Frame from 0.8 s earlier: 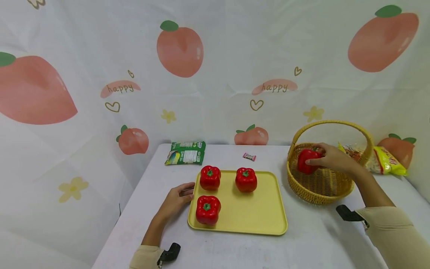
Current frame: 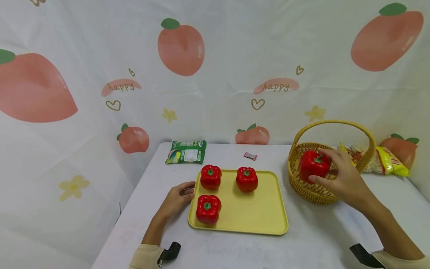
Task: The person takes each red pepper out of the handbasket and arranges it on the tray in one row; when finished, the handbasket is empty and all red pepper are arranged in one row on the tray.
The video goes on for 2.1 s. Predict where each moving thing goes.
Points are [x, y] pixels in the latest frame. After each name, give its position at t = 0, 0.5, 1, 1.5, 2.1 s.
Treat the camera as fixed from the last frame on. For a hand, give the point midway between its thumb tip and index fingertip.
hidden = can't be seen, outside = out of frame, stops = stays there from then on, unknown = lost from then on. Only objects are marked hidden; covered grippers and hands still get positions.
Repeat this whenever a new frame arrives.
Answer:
red bell pepper: [314, 166] [292, 185] [268, 199] [256, 207] [254, 209]
right hand: [313, 165] [290, 186] [265, 200] [252, 209] [249, 212]

